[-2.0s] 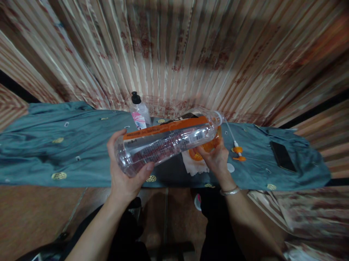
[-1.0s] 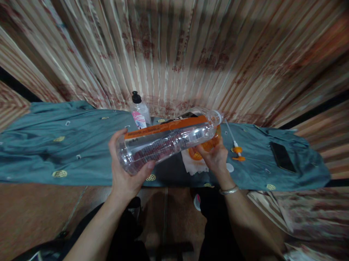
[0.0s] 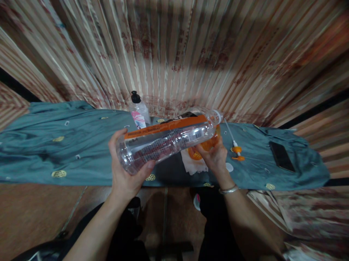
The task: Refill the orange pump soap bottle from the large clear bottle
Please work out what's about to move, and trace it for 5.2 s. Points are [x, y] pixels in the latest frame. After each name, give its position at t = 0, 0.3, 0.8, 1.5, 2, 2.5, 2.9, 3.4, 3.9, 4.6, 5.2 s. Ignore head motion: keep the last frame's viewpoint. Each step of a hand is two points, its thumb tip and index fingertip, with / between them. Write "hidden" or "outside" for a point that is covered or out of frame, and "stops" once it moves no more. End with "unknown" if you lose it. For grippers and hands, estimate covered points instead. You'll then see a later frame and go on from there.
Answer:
left hand: [155, 160]/[127, 130] [156, 161]/[128, 131] [157, 160]/[127, 131] [156, 160]/[128, 130] [158, 160]/[128, 131] [157, 161]/[128, 130] [159, 161]/[129, 130] [157, 164]/[127, 129] [160, 165]/[129, 128] stops

